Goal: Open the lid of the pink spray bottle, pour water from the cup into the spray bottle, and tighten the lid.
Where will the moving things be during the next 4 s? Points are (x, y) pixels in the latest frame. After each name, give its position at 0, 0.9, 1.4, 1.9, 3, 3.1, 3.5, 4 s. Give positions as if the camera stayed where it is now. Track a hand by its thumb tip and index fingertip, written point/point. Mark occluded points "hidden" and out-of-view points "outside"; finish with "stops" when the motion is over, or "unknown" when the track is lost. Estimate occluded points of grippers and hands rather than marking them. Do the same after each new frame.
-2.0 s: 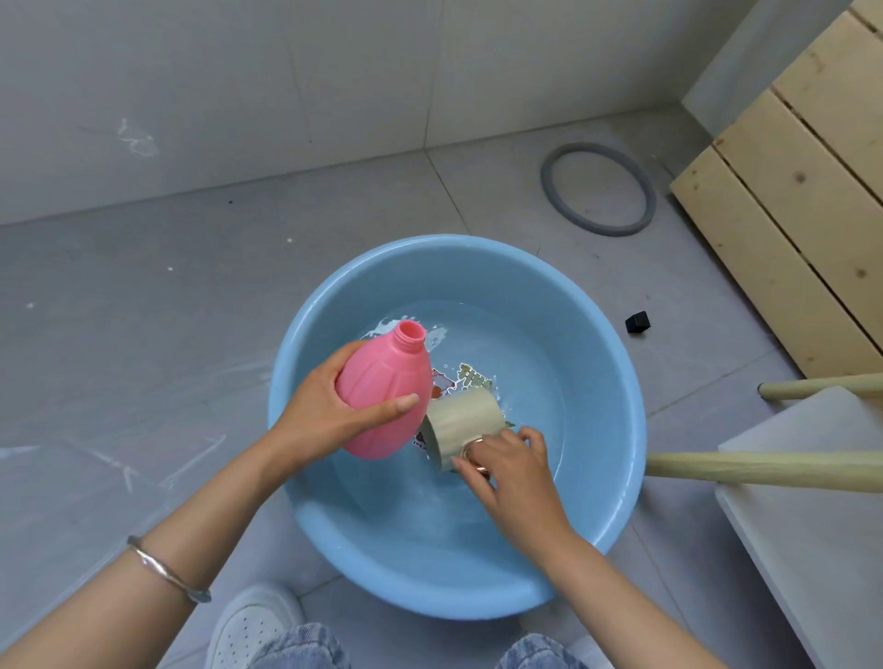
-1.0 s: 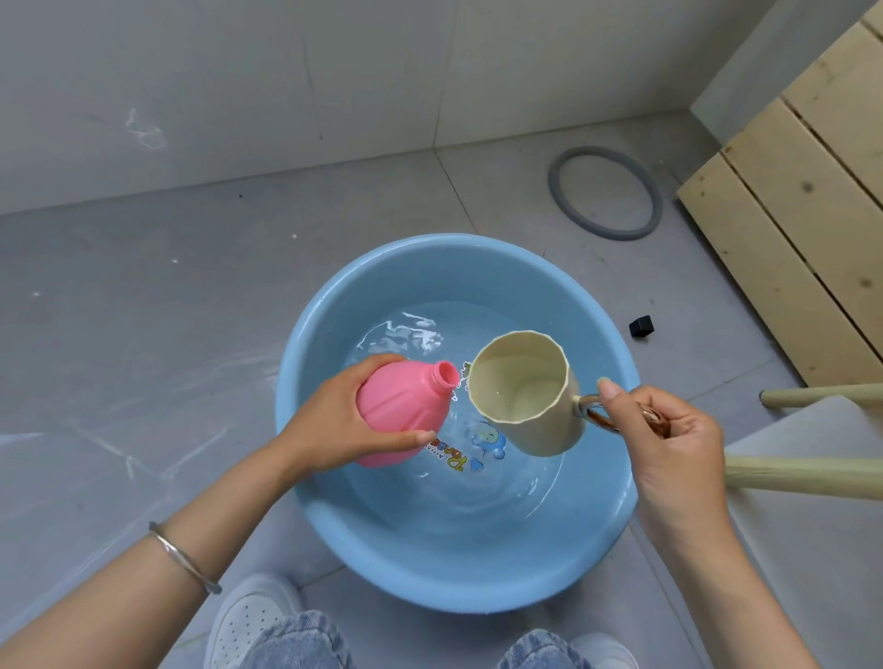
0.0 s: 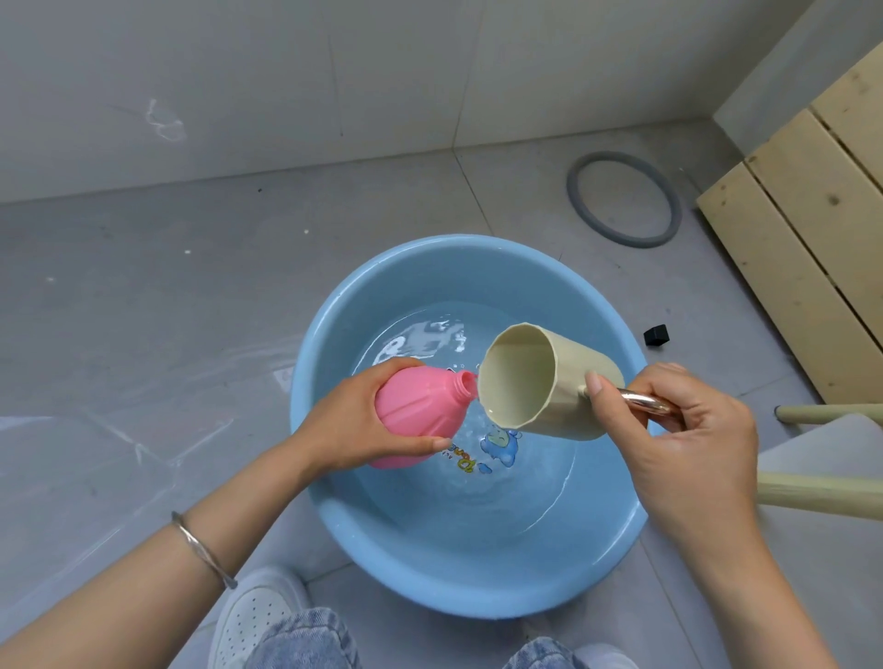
cream cup with metal ring handle: (548, 382) (563, 361) (566, 356) (563, 345) (540, 383) (533, 381) (489, 368) (512, 350)
right hand: (597, 381)/(628, 432) (588, 370)/(640, 431) (575, 365)/(616, 428) (559, 368)/(597, 429) (526, 388)/(544, 406) (516, 391)/(533, 409) (476, 370)/(500, 397) (573, 343)/(605, 390)

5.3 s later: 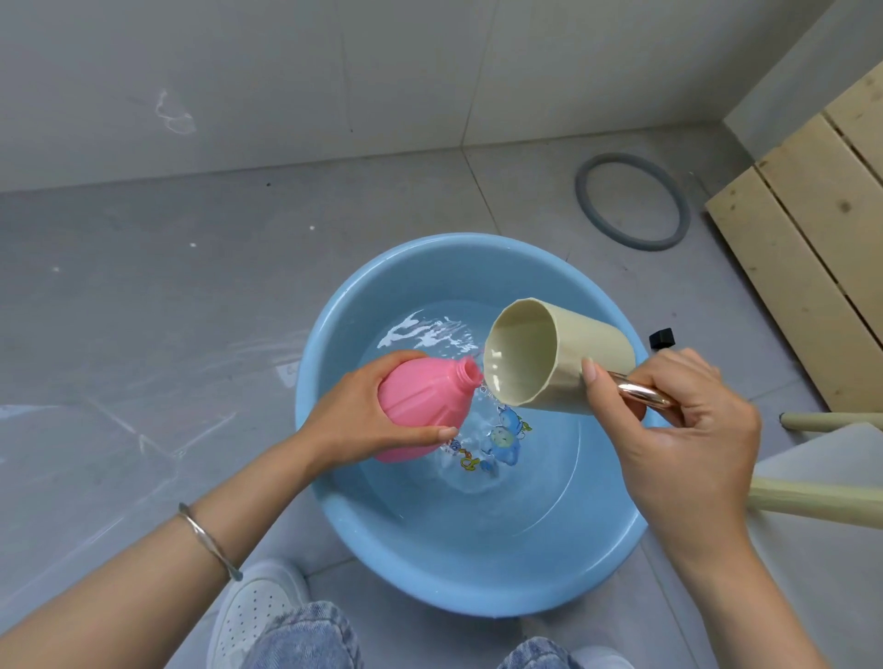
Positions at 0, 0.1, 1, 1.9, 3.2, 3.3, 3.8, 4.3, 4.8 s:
cream cup with metal ring handle: (556, 356) (558, 353) (569, 338) (551, 363) (545, 363) (542, 362) (550, 353) (562, 343) (565, 335)
right hand: (593, 364)/(626, 421) (592, 364)/(629, 420) (580, 353)/(616, 417) (590, 349)/(591, 391) (624, 362)/(643, 417) (611, 359)/(630, 419) (603, 363)/(629, 418) (596, 361)/(633, 420) (589, 355)/(623, 417)

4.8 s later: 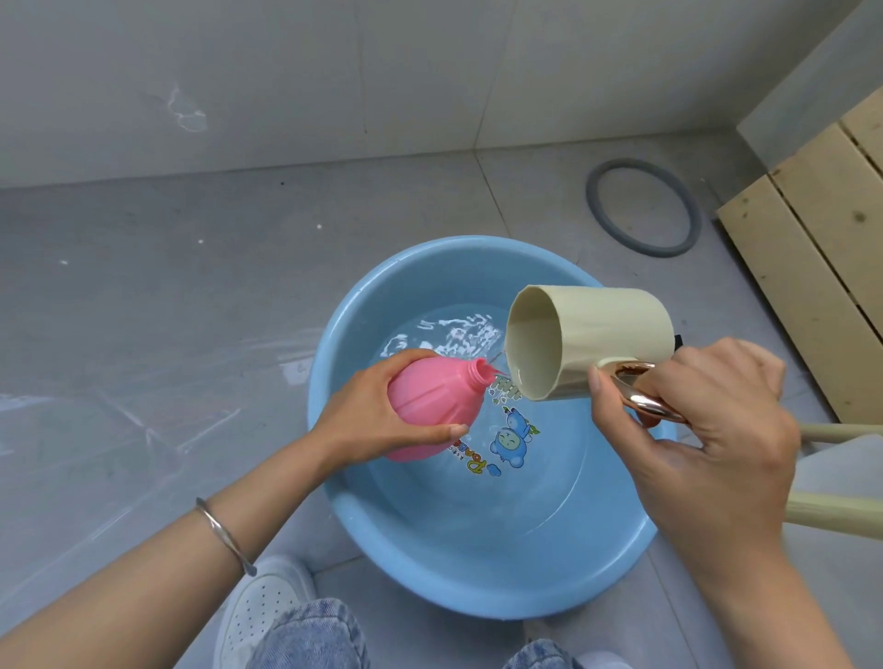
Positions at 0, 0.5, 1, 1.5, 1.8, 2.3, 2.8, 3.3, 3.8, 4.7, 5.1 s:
pink spray bottle: (435, 403) (435, 402) (435, 402) (432, 383) (556, 284) hidden hidden hidden hidden hidden hidden
cream cup with metal ring handle: (588, 341) (579, 332) (572, 330) (635, 355) outside hidden hidden hidden hidden hidden hidden
left hand: (467, 432)/(442, 361) (464, 431)/(442, 360) (464, 431)/(441, 359) (466, 403)/(445, 337) (632, 306)/(568, 208) unknown
right hand: (607, 361)/(639, 423) (583, 364)/(618, 427) (573, 367)/(615, 434) (748, 385)/(721, 450) outside unknown

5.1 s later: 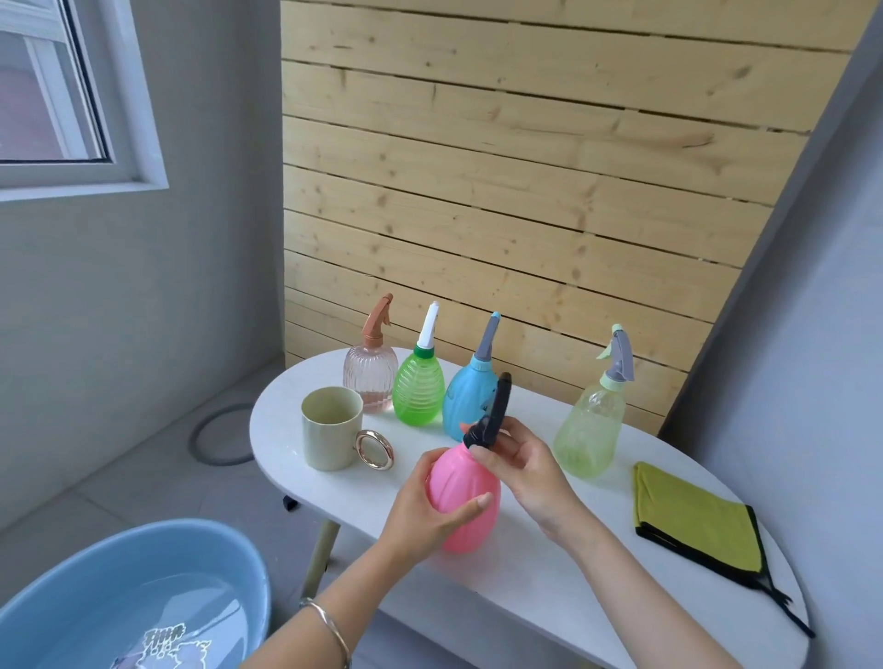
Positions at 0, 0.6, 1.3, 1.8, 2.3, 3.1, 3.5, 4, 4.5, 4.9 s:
pink spray bottle: (464, 497) (462, 496) (465, 498) (464, 499) (464, 498) (458, 499) (471, 512) (544, 401) (536, 410) (530, 413)
black spray head: (491, 414) (484, 416) (482, 416) (476, 441) (465, 426) (464, 424) (481, 421) (590, 316) (556, 343) (549, 349)
left hand: (489, 500)/(458, 455) (490, 526)/(457, 450) (492, 526)/(454, 450) (492, 526)/(457, 450) (493, 527)/(452, 452) (485, 527)/(452, 455) (493, 532)/(468, 456) (520, 378)/(512, 362) (493, 380)/(482, 336) (496, 383)/(484, 335)
right hand: (471, 449)/(474, 426) (456, 447)/(471, 429) (504, 453)/(516, 404) (522, 464)/(481, 448) (464, 449)/(474, 418) (455, 443)/(458, 441) (471, 445)/(474, 434) (561, 359)/(570, 338) (533, 377)/(544, 365) (528, 382)/(537, 372)

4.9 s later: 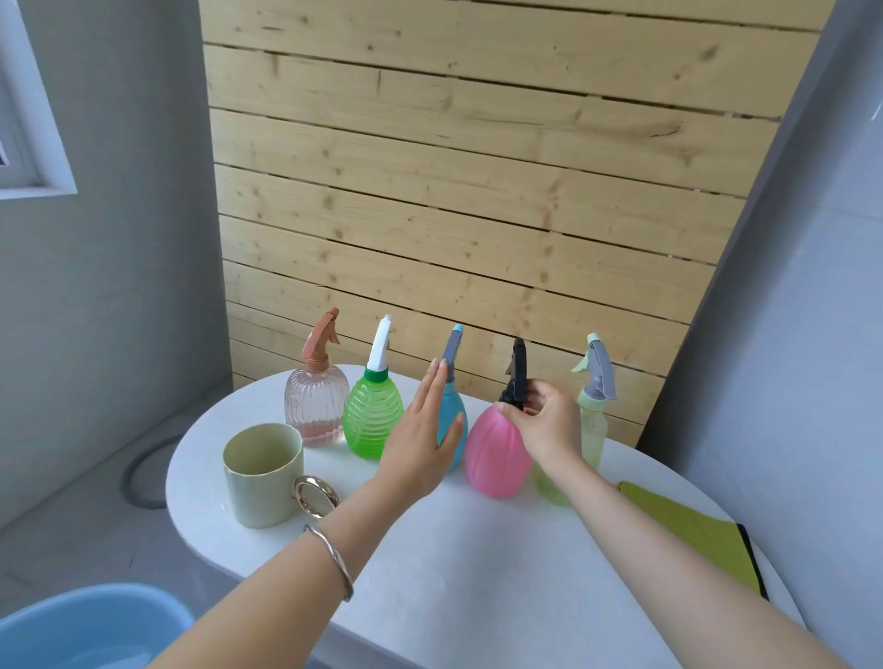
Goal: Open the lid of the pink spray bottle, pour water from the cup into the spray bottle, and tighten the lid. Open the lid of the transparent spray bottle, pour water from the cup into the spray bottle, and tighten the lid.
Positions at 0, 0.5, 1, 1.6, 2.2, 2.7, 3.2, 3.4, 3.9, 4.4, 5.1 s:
transparent pale green spray bottle: (579, 448) (579, 448) (576, 458) (521, 538) (352, 566) (295, 583) (240, 618) (272, 622) (293, 586) (295, 592) (54, 654)
grey and mint spray head: (597, 370) (597, 370) (589, 365) (584, 331) (441, 309) (403, 323) (455, 292) (551, 222) (425, 471) (414, 525) (417, 523)
left hand: (459, 409)/(443, 354) (469, 414)/(453, 357) (533, 460)/(492, 386) (546, 487)/(523, 465) (382, 407)/(420, 413) (335, 415)/(371, 420) (318, 455)/(377, 507) (343, 544)/(352, 481) (344, 533)/(341, 476) (342, 542)/(337, 495) (128, 586)/(124, 541)
right hand: (496, 404)/(506, 392) (521, 401)/(538, 376) (573, 397)/(582, 388) (573, 347)/(525, 365) (436, 324)/(398, 328) (386, 348)/(369, 342) (445, 304)/(422, 298) (535, 237)/(518, 229) (422, 500)/(429, 488) (413, 534)/(420, 522) (309, 472)/(298, 505)

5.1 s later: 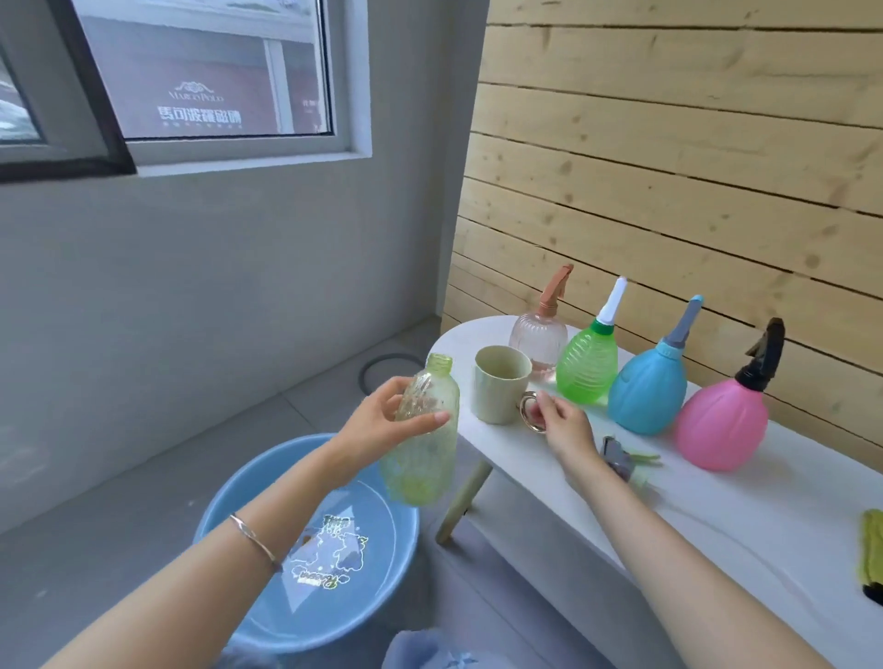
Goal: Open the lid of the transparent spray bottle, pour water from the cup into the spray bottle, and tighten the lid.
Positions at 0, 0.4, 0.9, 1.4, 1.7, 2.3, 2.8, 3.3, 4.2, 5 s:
cream cup with metal ring handle: (499, 385) (351, 400) (329, 495) (309, 506) (272, 540) (283, 529) (300, 484) (297, 483) (287, 481) (273, 474)
transparent pale green spray bottle: (421, 435) (271, 465) (234, 531) (234, 536) (213, 523) (220, 520) (268, 528) (281, 533) stops
left hand: (448, 416)/(435, 392) (299, 445)/(287, 425) (253, 515)/(246, 504) (243, 517)/(240, 510) (212, 508)/(215, 496) (229, 507)/(229, 493) (290, 535)/(281, 505) (298, 545)/(291, 516) stops
right hand: (538, 391)/(528, 412) (412, 392)/(404, 416) (355, 489)/(364, 509) (320, 528)/(328, 537) (282, 574)/(294, 584) (334, 522)/(351, 540) (352, 473)/(377, 494) (349, 471)/(364, 489) (331, 469)/(354, 481) (320, 466)/(337, 477)

